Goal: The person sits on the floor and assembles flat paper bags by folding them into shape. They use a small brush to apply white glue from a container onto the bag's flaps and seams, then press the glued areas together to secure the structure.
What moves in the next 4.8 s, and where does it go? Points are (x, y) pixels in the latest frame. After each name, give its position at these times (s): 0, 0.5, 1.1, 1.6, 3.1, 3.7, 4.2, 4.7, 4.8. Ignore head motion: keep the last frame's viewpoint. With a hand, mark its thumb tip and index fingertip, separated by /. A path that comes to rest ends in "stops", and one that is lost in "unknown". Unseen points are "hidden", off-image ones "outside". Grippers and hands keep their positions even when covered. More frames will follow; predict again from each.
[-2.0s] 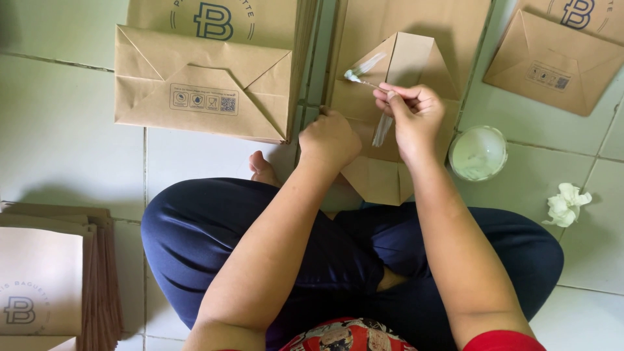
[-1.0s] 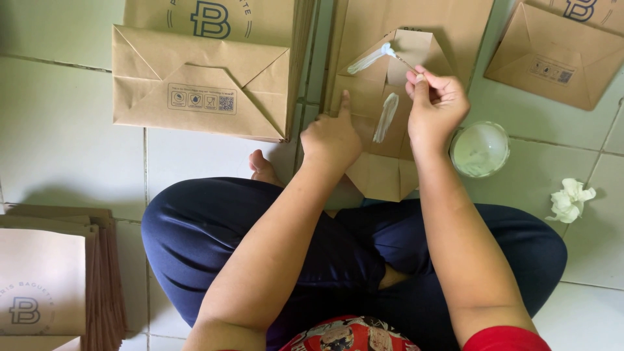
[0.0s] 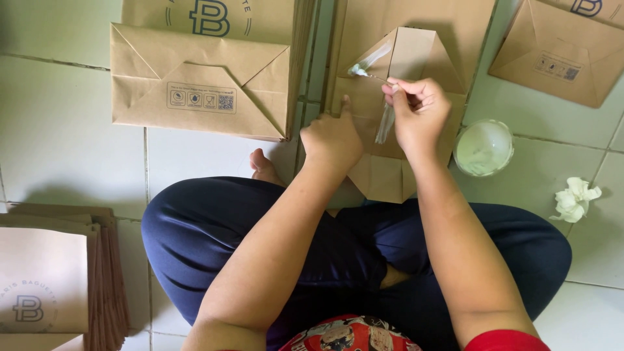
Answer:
small glue brush: (373, 76) (402, 54) (427, 60) (411, 69) (406, 68) (425, 68) (443, 80) (446, 72) (444, 71)
right hand: (396, 86)/(396, 86) (424, 75)/(424, 73) (457, 70)/(460, 74) (434, 84)/(431, 78) (411, 88)/(413, 86) (434, 86)/(433, 85) (458, 104)/(453, 104) (456, 93)/(457, 92) (454, 89)/(453, 90)

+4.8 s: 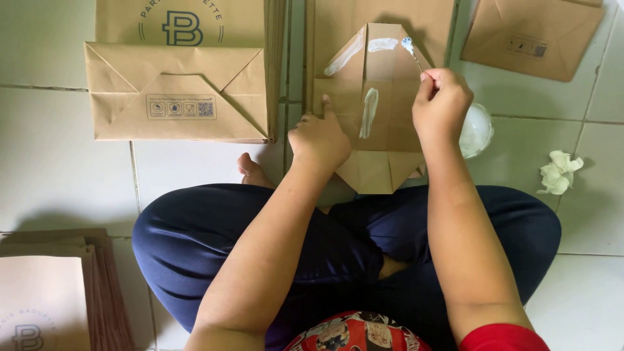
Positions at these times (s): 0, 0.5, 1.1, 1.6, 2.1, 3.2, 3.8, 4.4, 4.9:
small glue brush: (416, 59) (410, 57) (424, 71) (438, 83) (441, 58) (412, 57) (428, 72) (472, 85) (510, 136)
right hand: (428, 76)/(427, 76) (425, 75)/(417, 80) (438, 86)/(431, 87) (453, 95)/(445, 96) (459, 76)/(455, 71) (433, 75)/(422, 69) (452, 88)/(439, 83) (491, 97)/(482, 93) (511, 132)/(504, 136)

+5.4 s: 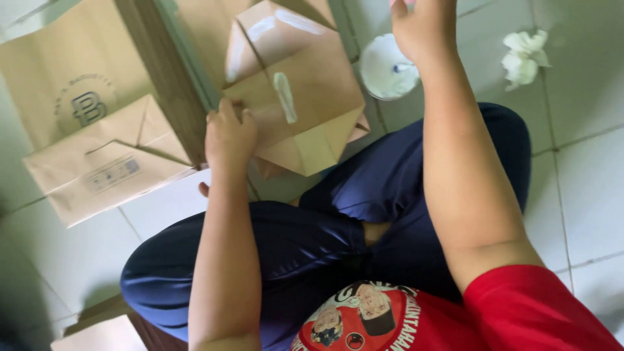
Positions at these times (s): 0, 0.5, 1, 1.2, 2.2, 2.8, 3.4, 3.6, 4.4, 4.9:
brown paper bag with unglued bottom flaps: (283, 68) (285, 74) (291, 86) (291, 88) (285, 79) (286, 77) (284, 73) (282, 71) (289, 67) (288, 68)
left hand: (244, 114)/(237, 105) (232, 111)/(195, 46) (232, 110)/(231, 81) (220, 115)/(232, 90) (281, 101)/(257, 70) (285, 103)/(247, 71) (275, 102)/(246, 72) (232, 105)/(231, 67) (238, 98)/(203, 79) (238, 100)/(202, 78)
right hand: outside (315, 60)/(295, 6) (319, 69)/(317, 33) (310, 89)/(303, 48) (279, 135)/(272, 80) (311, 129)/(305, 105) (317, 75)/(321, 50) (294, 94)/(290, 66) (254, 123)/(248, 105) (275, 132)/(270, 115)

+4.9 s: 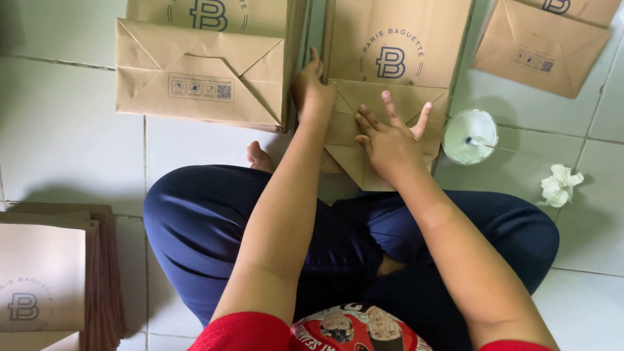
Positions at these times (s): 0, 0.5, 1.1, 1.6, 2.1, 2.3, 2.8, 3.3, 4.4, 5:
small glue brush: (492, 146) (492, 146) (492, 146) (492, 146) (492, 146) (492, 146) (492, 146) (492, 146) (490, 145) (476, 141)
brown paper bag with unglued bottom flaps: (388, 86) (385, 84) (386, 80) (384, 78) (390, 77) (384, 74) (390, 58) (389, 58) (390, 69) (390, 69)
left hand: (330, 86)/(309, 48) (327, 86)/(320, 35) (365, 105)/(358, 60) (367, 117)/(356, 63) (349, 171)/(334, 85) (345, 161)/(343, 82) (344, 186)/(350, 135) (349, 193)/(364, 152) (354, 188)/(366, 157) (353, 189)/(366, 156)
right hand: (358, 133)/(356, 115) (389, 102)/(392, 82) (400, 151)/(398, 124) (426, 115)/(432, 96) (397, 186)/(414, 115) (392, 178)/(409, 111) (385, 184)/(399, 147) (381, 178)/(393, 147) (524, 140)/(511, 152) (508, 136)/(497, 151)

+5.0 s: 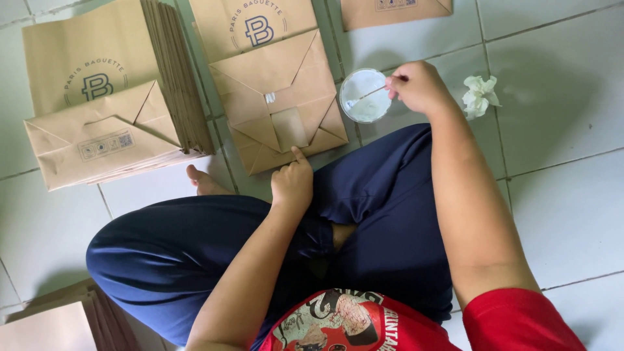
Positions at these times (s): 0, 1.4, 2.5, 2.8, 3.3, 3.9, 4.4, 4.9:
small glue brush: (369, 95) (239, 125) (271, 144) (258, 147) (239, 141) (245, 139) (268, 146) (338, 113)
left hand: (296, 181)/(294, 148) (314, 184)/(313, 165) (314, 179)/(309, 162) (316, 176)/(307, 158) (314, 171)/(310, 159) (313, 177)/(313, 161) (315, 180)/(314, 163) (311, 181)/(303, 151)
right hand: (390, 78)/(389, 95) (250, 115)/(253, 120) (284, 134)/(291, 142) (261, 141)/(270, 145) (241, 140)/(250, 139) (251, 141)/(261, 138) (280, 141)/(286, 144) (359, 98)/(361, 108)

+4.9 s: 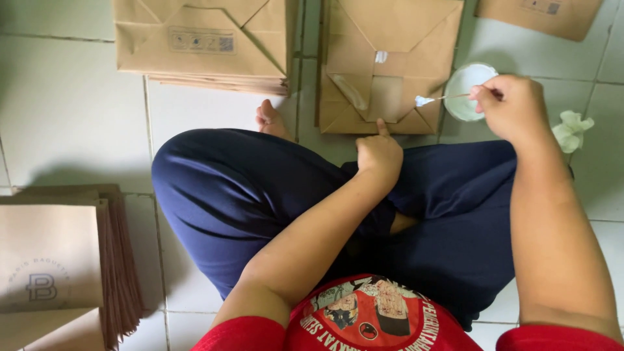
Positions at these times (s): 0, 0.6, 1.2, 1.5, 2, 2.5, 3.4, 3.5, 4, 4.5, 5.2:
small glue brush: (444, 98) (422, 103) (433, 95) (478, 80) (505, 94) (487, 92) (480, 97) (468, 97) (426, 106) (437, 102) (422, 115)
left hand: (378, 158)/(379, 124) (370, 155)/(375, 123) (370, 154)/(375, 122) (370, 153)/(375, 122) (369, 150)/(370, 121) (363, 156)/(371, 122) (364, 154)/(371, 122) (365, 153)/(371, 121) (367, 154)/(371, 123) stops
right hand: (477, 89)/(474, 101) (448, 93)/(453, 106) (459, 86)/(470, 101) (506, 77)/(504, 83) (528, 95)/(533, 106) (505, 88)/(509, 102) (509, 92)/(506, 112) (495, 94)/(491, 104) (446, 106)/(467, 120) (461, 110)/(473, 122) (437, 124)/(458, 139)

